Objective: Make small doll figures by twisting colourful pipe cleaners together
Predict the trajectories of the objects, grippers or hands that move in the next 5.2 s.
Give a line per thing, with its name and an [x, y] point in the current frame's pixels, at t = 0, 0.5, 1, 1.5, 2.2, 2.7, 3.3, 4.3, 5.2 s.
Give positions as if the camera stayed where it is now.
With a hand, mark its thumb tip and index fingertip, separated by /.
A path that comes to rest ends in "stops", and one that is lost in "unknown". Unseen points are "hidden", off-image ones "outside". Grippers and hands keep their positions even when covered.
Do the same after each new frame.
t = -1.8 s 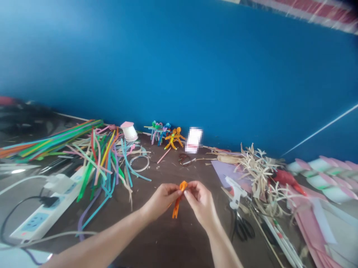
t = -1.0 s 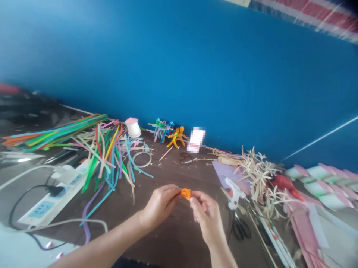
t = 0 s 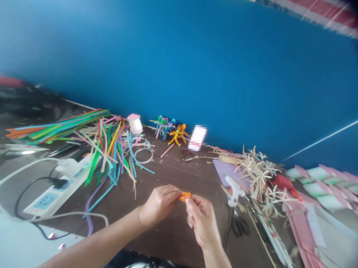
orange pipe cleaner bundle: [185, 197] [183, 197] [182, 199] [182, 193] [183, 195] [180, 198] [182, 198] [178, 186] [183, 199]
left hand: [179, 198]/[184, 195] [177, 197]/[183, 193] [177, 198]/[183, 196] [178, 194]/[182, 196] [179, 197]/[181, 201] [183, 196]/[181, 205] [184, 198]/[183, 205] [180, 183]/[182, 187] [179, 199]/[178, 207]
right hand: [186, 197]/[186, 209] [189, 196]/[187, 208] [186, 199]/[188, 207] [186, 197]/[182, 197] [185, 195]/[182, 203] [186, 196]/[183, 196] [187, 196]/[183, 199] [176, 198]/[171, 193] [186, 201]/[182, 204]

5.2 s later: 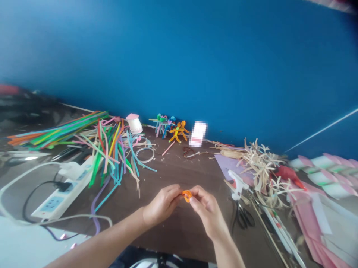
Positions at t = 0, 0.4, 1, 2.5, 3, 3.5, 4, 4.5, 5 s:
orange pipe cleaner bundle: [186, 195] [187, 192] [186, 195] [185, 199] [182, 188] [185, 188] [187, 189] [183, 198] [183, 198]
left hand: [182, 195]/[181, 203] [182, 195]/[185, 199] [185, 198]/[187, 204] [186, 199]/[186, 209] [184, 189]/[185, 196] [184, 193]/[184, 200] [184, 191]/[184, 202] [187, 191]/[188, 199] [188, 193]/[192, 198]
right hand: [189, 197]/[185, 199] [191, 195]/[184, 197] [186, 201]/[185, 196] [191, 193]/[189, 200] [195, 189]/[193, 190] [187, 193]/[185, 200] stops

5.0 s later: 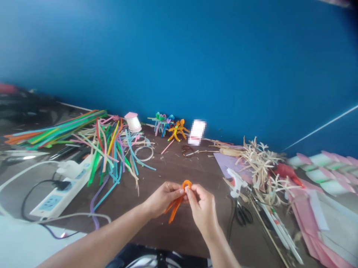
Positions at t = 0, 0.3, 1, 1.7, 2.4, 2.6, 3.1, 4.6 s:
orange pipe cleaner bundle: [182, 196] [183, 194] [182, 193] [185, 194] [182, 200] [182, 201] [184, 205] [174, 189]
left hand: [186, 191]/[191, 196] [186, 192]/[191, 197] [186, 190]/[186, 198] [184, 196]/[184, 204] [185, 202]/[182, 206] [185, 204]/[183, 206] [186, 209]/[186, 210] [179, 184]/[178, 188]
right hand: [188, 190]/[185, 195] [187, 192]/[185, 197] [187, 192]/[185, 189] [183, 196]/[185, 202] [184, 206]/[185, 204] [190, 201]/[188, 189] [187, 199]/[185, 201] [194, 178]/[193, 179]

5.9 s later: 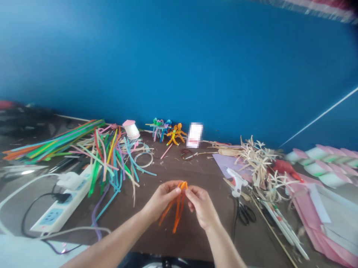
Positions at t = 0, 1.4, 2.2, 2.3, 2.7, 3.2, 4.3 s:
orange pipe cleaner bundle: [181, 197] [183, 209] [180, 202] [179, 203] [183, 205] [182, 206] [184, 202]
left hand: [181, 188]/[185, 184] [177, 193]/[186, 191] [173, 188]/[181, 185] [174, 189]/[180, 186] [178, 190]/[183, 188] stops
right hand: [185, 190]/[184, 197] [185, 191]/[180, 195] [187, 194]/[183, 190] [185, 196]/[181, 194] [184, 192]/[181, 193] [187, 193]/[181, 192] [187, 187]/[186, 188]

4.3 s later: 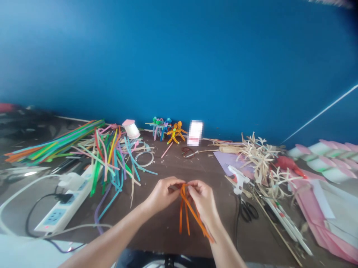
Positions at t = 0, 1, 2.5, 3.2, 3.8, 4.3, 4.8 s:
orange pipe cleaner bundle: [185, 200] [184, 203] [181, 203] [182, 196] [183, 194] [181, 191] [178, 189]
left hand: [178, 191]/[187, 184] [181, 186]/[185, 188] [178, 189]/[178, 193] [178, 178]/[182, 177] [187, 190]/[189, 187] [189, 193]/[189, 190] [185, 185]/[184, 192]
right hand: [188, 186]/[187, 186] [183, 190]/[179, 190] [187, 192]/[181, 188] [183, 191]/[179, 196] [185, 192]/[179, 188] [186, 198]/[180, 202] [193, 196]/[189, 194]

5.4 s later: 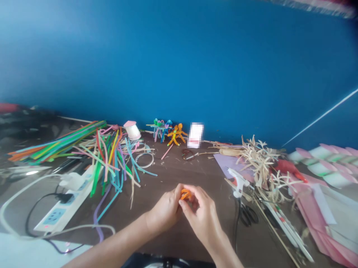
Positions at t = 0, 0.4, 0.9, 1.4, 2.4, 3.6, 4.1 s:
orange pipe cleaner bundle: [185, 195] [182, 196] [184, 202] [186, 197] [189, 192] [186, 197] [188, 199]
left hand: [183, 203]/[188, 197] [181, 204]/[186, 201] [182, 211]/[190, 214] [185, 200]/[185, 202] [186, 197]/[189, 197] [186, 202]/[185, 211] unknown
right hand: [185, 200]/[183, 188] [186, 203]/[182, 187] [185, 208]/[179, 196] [190, 197]/[186, 192] [187, 197]/[190, 185] [188, 201]/[187, 193] [187, 206]/[184, 198]

